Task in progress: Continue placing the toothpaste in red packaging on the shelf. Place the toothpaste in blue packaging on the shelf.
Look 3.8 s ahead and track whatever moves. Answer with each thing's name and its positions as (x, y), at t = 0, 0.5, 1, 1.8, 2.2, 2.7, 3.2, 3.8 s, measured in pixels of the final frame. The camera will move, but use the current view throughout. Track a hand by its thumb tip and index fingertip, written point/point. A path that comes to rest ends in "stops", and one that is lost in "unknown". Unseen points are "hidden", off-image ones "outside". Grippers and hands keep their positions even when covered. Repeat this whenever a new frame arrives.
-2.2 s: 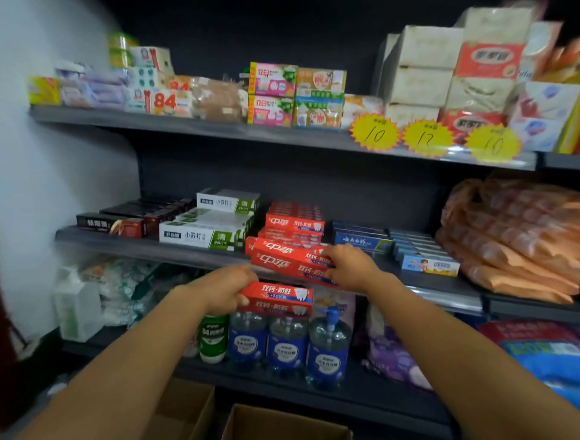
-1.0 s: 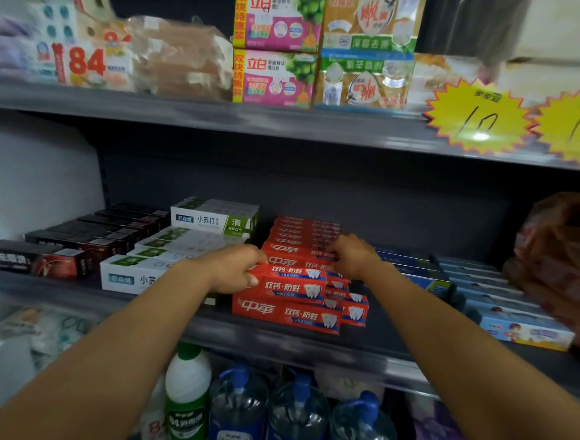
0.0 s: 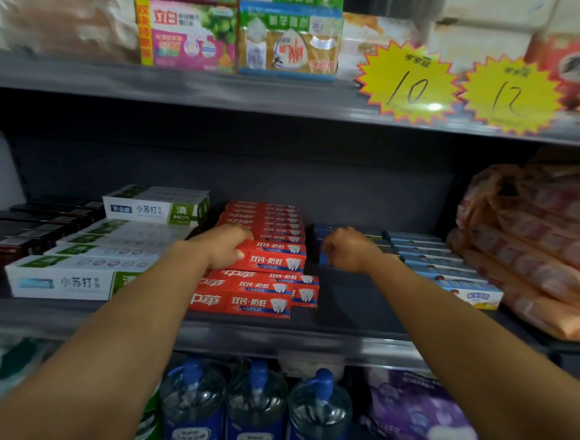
red toothpaste box: (263, 259) (263, 258) (251, 257) stops
left hand: (247, 253)/(258, 240) (244, 250)/(256, 230) (264, 303)/(273, 285) outside outside outside outside outside
right hand: (334, 257)/(323, 251) (332, 265)/(325, 259) (346, 295)/(332, 287) outside outside outside outside outside

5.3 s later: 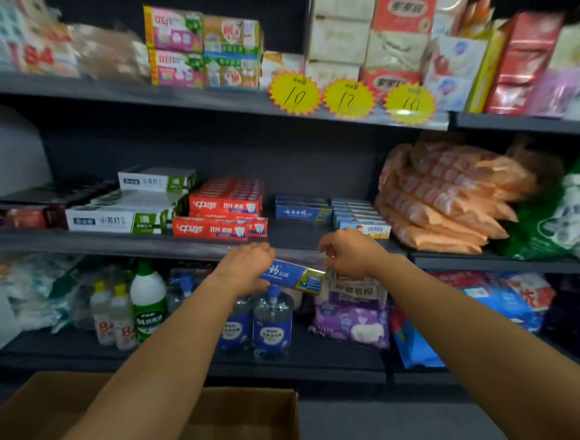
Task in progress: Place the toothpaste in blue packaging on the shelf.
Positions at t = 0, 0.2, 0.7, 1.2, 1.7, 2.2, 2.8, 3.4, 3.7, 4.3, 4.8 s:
dark blue toothpaste box: (288, 274) (296, 244) (305, 211) (303, 207) (302, 220) (302, 219) (294, 220) stops
left hand: (268, 278)/(270, 257) (281, 247)/(280, 229) (300, 214)/(300, 198) (302, 211)/(300, 196) (297, 219)/(298, 206) (295, 214)/(297, 206) (334, 220)/(335, 211) (342, 224)/(342, 219) (341, 221)/(343, 216) stops
right hand: (326, 257)/(320, 249) (331, 234)/(327, 224) (339, 209)/(335, 200) (327, 206)/(323, 202) (326, 217)/(323, 210) (328, 214)/(323, 207) (365, 216)/(359, 208) (378, 226)/(373, 214) (378, 222)/(372, 213) (378, 216)/(370, 207) (377, 214)/(370, 204)

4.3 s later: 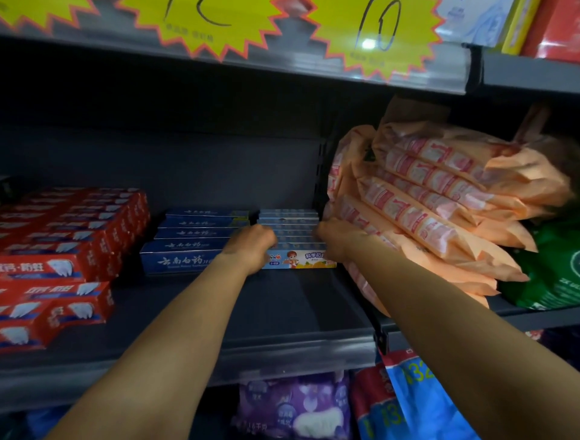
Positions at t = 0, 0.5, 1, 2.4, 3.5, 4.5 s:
dark blue toothpaste box: (188, 260) (188, 260) (204, 259) (209, 253) (208, 245) (210, 243)
red toothpaste box: (14, 334) (14, 334) (14, 334) (14, 334) (14, 334) outside
left hand: (266, 253)/(271, 244) (268, 253)/(273, 240) (194, 255)/(197, 224) (154, 244)/(169, 234) (159, 236)/(169, 231) outside
right hand: (326, 247)/(314, 229) (325, 242)/(314, 224) (278, 251)/(273, 225) (252, 245)/(248, 236) (252, 235)/(249, 231) (96, 313)/(99, 284)

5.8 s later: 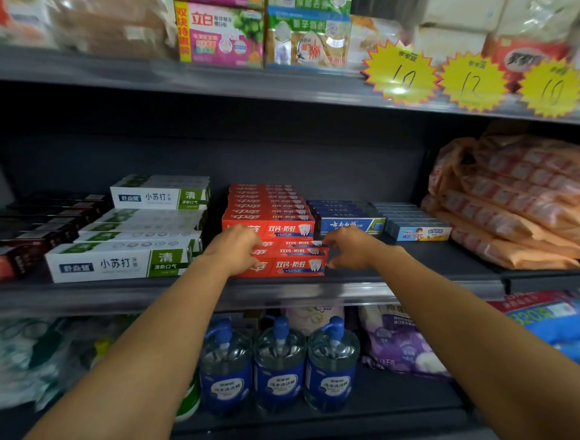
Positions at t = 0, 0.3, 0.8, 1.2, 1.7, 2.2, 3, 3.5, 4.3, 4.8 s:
left hand: (259, 267)/(260, 250) (249, 265)/(255, 249) (255, 265)/(262, 247) (250, 265)/(251, 247) (241, 266)/(241, 248) (228, 231)/(230, 225) (227, 229)/(230, 227) (231, 255)/(232, 246) (203, 234)/(209, 227) (217, 244)/(220, 251)
right hand: (326, 264)/(323, 245) (325, 268)/(323, 248) (325, 263)/(322, 247) (321, 263)/(319, 248) (312, 263)/(308, 244) (305, 230)/(308, 212) (303, 226)/(306, 214) (313, 262)/(308, 241) (296, 240)/(291, 230) (279, 223)/(273, 219)

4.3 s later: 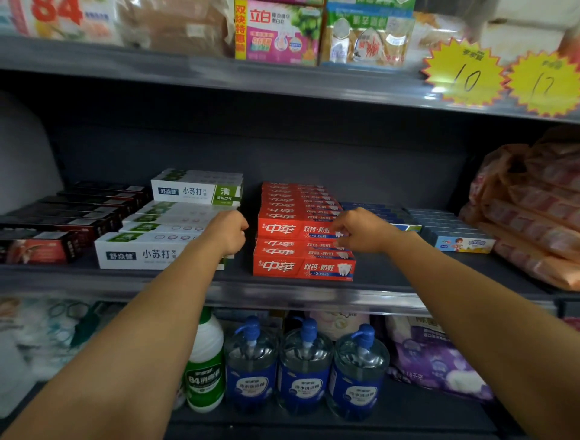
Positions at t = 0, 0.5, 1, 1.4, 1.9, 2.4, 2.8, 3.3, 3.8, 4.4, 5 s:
left hand: (239, 231)/(245, 225) (251, 242)/(254, 249) (259, 241)/(260, 248) (250, 233)/(255, 227) (260, 231)/(264, 237) (253, 234)/(261, 239) (255, 237)/(262, 239) (257, 263)/(266, 259) (263, 264)/(265, 250) (176, 260)/(177, 244) (104, 251)/(112, 225)
right hand: (332, 243)/(326, 232) (315, 225)/(308, 220) (317, 229)/(310, 221) (358, 231)/(358, 222) (358, 246)/(351, 242) (353, 245)/(347, 242) (356, 245)/(348, 245) (349, 271)/(346, 255) (347, 268)/(343, 251) (290, 258)/(292, 248) (209, 259)/(218, 227)

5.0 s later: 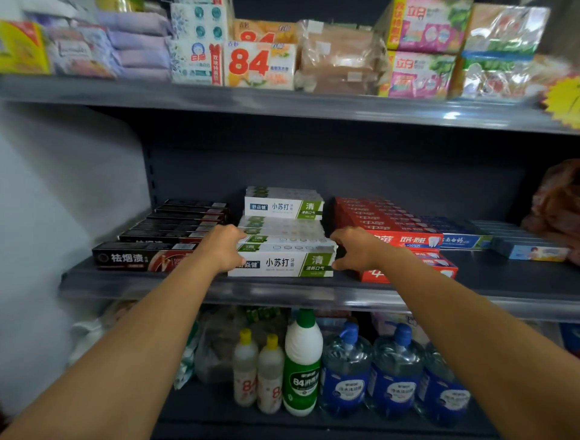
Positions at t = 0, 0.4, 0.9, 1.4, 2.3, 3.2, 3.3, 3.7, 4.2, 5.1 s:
left hand: (245, 259)/(244, 237) (245, 262)/(241, 243) (243, 263)/(241, 250) (242, 259)/(244, 244) (244, 260)/(247, 236) (247, 207)/(245, 197) (248, 202)/(247, 196) (253, 205)/(249, 200) (251, 204)/(249, 201) (248, 209)/(248, 203)
right hand: (331, 266)/(329, 238) (320, 264)/(320, 238) (317, 261)/(316, 239) (325, 261)/(318, 236) (317, 262)/(309, 244) (322, 207)/(321, 203) (325, 203)/(326, 199) (321, 209)/(319, 199) (318, 207)/(317, 201) (316, 209)/(314, 199)

